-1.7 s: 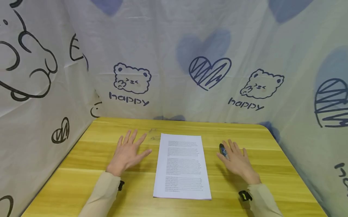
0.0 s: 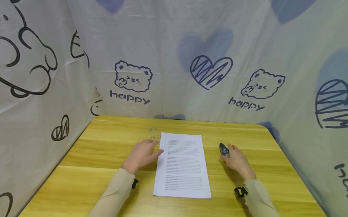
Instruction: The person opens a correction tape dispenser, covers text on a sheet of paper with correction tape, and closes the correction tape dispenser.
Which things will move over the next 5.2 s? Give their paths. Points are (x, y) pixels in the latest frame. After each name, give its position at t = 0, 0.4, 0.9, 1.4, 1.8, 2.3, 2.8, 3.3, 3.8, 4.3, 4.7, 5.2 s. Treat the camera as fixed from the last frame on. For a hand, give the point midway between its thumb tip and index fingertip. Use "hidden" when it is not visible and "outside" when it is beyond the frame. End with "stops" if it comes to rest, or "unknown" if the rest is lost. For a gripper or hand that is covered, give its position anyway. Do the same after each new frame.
blue correction tape dispenser: (225, 151) (224, 151) (219, 147) (207, 148) (196, 150) (187, 152) (188, 153) (187, 156) (188, 155) (193, 152) stops
small dark dispenser cap: (221, 145) (220, 146) (213, 142) (200, 142) (187, 145) (176, 148) (178, 151) (177, 155) (177, 154) (169, 149) (168, 147) (161, 145)
left hand: (161, 145) (166, 146) (169, 147) (177, 146) (181, 145) (180, 149) (182, 153) (182, 157) (181, 156) (173, 151) (171, 149) (164, 146)
right hand: (220, 148) (221, 149) (215, 145) (203, 146) (192, 148) (183, 151) (180, 153) (180, 157) (179, 157) (185, 152) (186, 149) (187, 150)

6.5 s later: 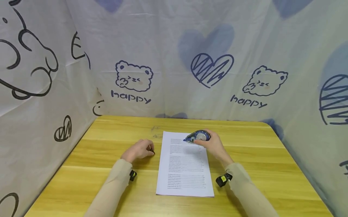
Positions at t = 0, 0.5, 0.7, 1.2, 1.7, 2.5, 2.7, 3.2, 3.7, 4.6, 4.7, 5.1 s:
blue correction tape dispenser: (198, 137) (196, 134) (194, 134) (191, 134) (187, 133) stops
left hand: (154, 151) (153, 148) (153, 147) (154, 147) (156, 144) (170, 151) stops
right hand: (193, 135) (191, 132) (189, 134) (187, 136) (184, 136) stops

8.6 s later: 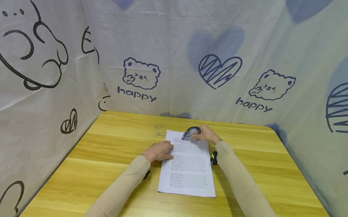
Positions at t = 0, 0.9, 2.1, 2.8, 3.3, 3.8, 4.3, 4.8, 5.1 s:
blue correction tape dispenser: (192, 133) (193, 133) (196, 133) (198, 134) (199, 134) (200, 134) (201, 134) stops
right hand: (189, 135) (191, 135) (193, 136) (195, 136) (196, 136) (197, 136) (198, 136) stops

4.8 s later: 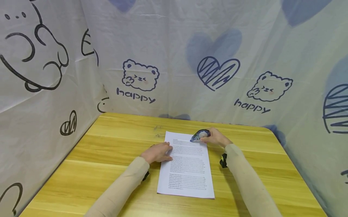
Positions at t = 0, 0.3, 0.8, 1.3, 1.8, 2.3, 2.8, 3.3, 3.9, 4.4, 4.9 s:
blue correction tape dispenser: (201, 136) (202, 135) (203, 136) (207, 133) (207, 134) (208, 136) (209, 137) (209, 139) (208, 139) (206, 140) (204, 142)

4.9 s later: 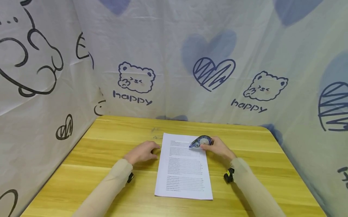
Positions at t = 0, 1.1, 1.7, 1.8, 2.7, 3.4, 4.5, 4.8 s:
blue correction tape dispenser: (202, 142) (196, 145) (196, 147) (196, 147) (195, 145) (192, 144) (190, 145) (190, 146)
small dark dispenser cap: hidden (151, 149) (151, 149) (151, 149) (160, 147) (172, 146) (176, 145) (175, 147)
left hand: (160, 151) (153, 151) (154, 151) (154, 151) (163, 147) (174, 146) (177, 145) (178, 146)
right hand: (198, 144) (193, 146) (192, 147) (191, 147) (191, 142) (189, 141) (187, 141) (187, 143)

